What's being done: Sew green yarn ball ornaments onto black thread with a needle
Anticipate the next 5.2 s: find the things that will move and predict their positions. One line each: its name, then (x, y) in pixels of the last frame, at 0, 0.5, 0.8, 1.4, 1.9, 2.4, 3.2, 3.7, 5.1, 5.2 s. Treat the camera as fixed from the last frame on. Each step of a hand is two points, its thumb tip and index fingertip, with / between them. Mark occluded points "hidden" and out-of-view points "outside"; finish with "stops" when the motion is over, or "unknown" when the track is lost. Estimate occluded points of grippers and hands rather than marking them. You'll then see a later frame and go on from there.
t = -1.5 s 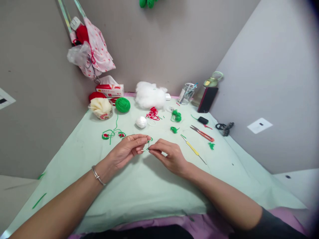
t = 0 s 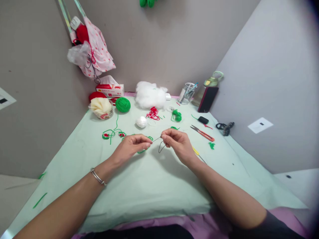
small green crocheted ball: (134, 136) (134, 136) (134, 136) (134, 136) (134, 136) (134, 136) (133, 138) (142, 132) (132, 123) (133, 126)
needle with black thread: (160, 143) (148, 152) (155, 151) (157, 149) (159, 149) (170, 123) (166, 143) (158, 141) (183, 127) (168, 131)
left hand: (151, 144)/(150, 143) (149, 138)/(149, 143) (153, 146)/(158, 151) (152, 145)/(146, 146) (142, 134)/(135, 133) (134, 129)/(133, 124) (135, 141)/(135, 139) (141, 130)/(142, 129) (133, 122)/(135, 121) (135, 124)/(137, 124)
right hand: (161, 135)/(162, 139) (151, 154)/(148, 156) (154, 146)/(153, 150) (155, 143)/(156, 145) (157, 143)/(159, 147) (202, 112)/(204, 112) (177, 125)/(176, 128) (163, 136)/(163, 137) (185, 121)/(187, 124) (174, 127)/(175, 130)

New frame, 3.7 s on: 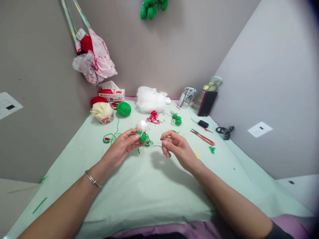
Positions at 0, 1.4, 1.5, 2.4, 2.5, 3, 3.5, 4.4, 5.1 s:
small green crocheted ball: (143, 137) (132, 128) (133, 131) (143, 141) (144, 142) (144, 137) (143, 138) (146, 144) (145, 146)
needle with black thread: (158, 145) (183, 131) (168, 135) (149, 160) (150, 160) (154, 157) (152, 157) (154, 160) (155, 160)
left hand: (141, 134)/(142, 133) (133, 127)/(135, 126) (135, 128)/(138, 128) (147, 140)/(151, 144) (148, 140)/(152, 144) (144, 135)/(148, 131) (144, 137)/(146, 132) (150, 147)/(149, 140) (149, 149)/(149, 144)
right hand: (163, 140)/(163, 141) (185, 126)/(186, 129) (174, 131)/(174, 134) (145, 141)/(149, 144) (145, 142)/(148, 145) (150, 144)/(150, 148) (148, 147)/(149, 151) (149, 148)/(151, 142) (153, 147)/(149, 138)

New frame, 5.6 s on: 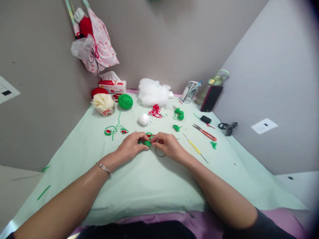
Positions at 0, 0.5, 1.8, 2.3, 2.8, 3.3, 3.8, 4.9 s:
small green crocheted ball: (148, 143) (149, 146) (151, 139) (145, 135) (144, 130) (146, 129) (147, 131) (147, 132)
needle with black thread: (159, 153) (163, 147) (170, 132) (172, 125) (172, 146) (151, 145) stops
left hand: (149, 148)/(148, 143) (153, 149)/(152, 145) (152, 143)/(153, 137) (148, 139)/(148, 133) (149, 135)/(146, 126) (149, 134)/(146, 125) (151, 136)/(147, 129) (151, 134)/(148, 129)
right hand: (153, 143)/(150, 144) (166, 125)/(167, 127) (189, 110)/(189, 111) (208, 103)/(208, 106) (210, 145)/(203, 150) (152, 141)/(153, 144) (152, 140)/(151, 141) (152, 139)/(149, 139)

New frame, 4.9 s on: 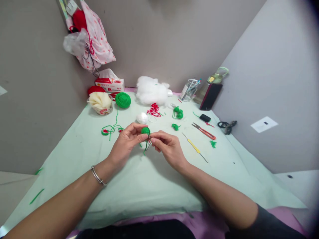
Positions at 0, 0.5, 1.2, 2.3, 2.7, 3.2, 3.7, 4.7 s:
small green crocheted ball: (145, 132) (147, 133) (144, 131) (146, 132) (145, 131) (149, 139) (150, 141) (147, 134)
needle with black thread: (149, 144) (149, 144) (148, 141) (149, 143) (148, 143) (153, 145) (169, 130) (152, 142)
left hand: (149, 134)/(147, 129) (150, 136)/(148, 130) (148, 133)/(145, 128) (149, 135)/(145, 129) (150, 135)/(145, 128) (154, 142)/(153, 136) (154, 145)/(153, 139) (149, 138)/(149, 129)
right hand: (150, 139)/(148, 139) (150, 138)/(152, 141) (151, 139)/(147, 139) (150, 140)/(149, 140) (149, 139)/(152, 141) (154, 138)/(154, 140) (196, 108)/(195, 113) (158, 139)/(155, 141)

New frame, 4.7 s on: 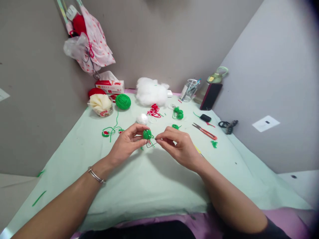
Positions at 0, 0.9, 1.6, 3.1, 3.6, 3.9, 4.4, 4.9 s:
needle with black thread: (152, 143) (152, 149) (144, 149) (152, 142) stops
right hand: (158, 140)/(155, 142) (154, 144)/(154, 144) (146, 142)/(145, 142) (156, 138)/(153, 139) (156, 139)/(153, 142) (154, 138)/(153, 142) stops

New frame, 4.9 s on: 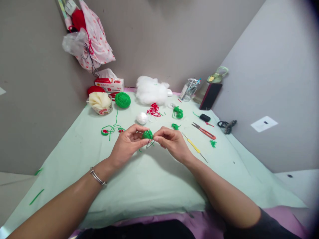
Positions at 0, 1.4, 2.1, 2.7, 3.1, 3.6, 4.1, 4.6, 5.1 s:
small green crocheted ball: (148, 135) (150, 142) (148, 135) (148, 136) stops
needle with black thread: (151, 143) (166, 133) (158, 139) (156, 140) (156, 140) (156, 142) (156, 144) (156, 144) (155, 141)
left hand: (152, 140)/(148, 132) (153, 147)/(155, 139) (150, 137)/(150, 130) (151, 139)/(150, 132) (151, 139)/(150, 133) (151, 141)/(150, 135) (151, 142)/(150, 136) (153, 144)/(147, 138) (153, 143)/(145, 137)
right hand: (153, 137)/(154, 141) (193, 110)/(191, 116) (164, 134)/(160, 137) (162, 136)/(159, 140) (162, 137)/(160, 141) (162, 138)/(160, 143) (159, 138)/(158, 142) (155, 139)/(155, 144) (158, 137)/(155, 139)

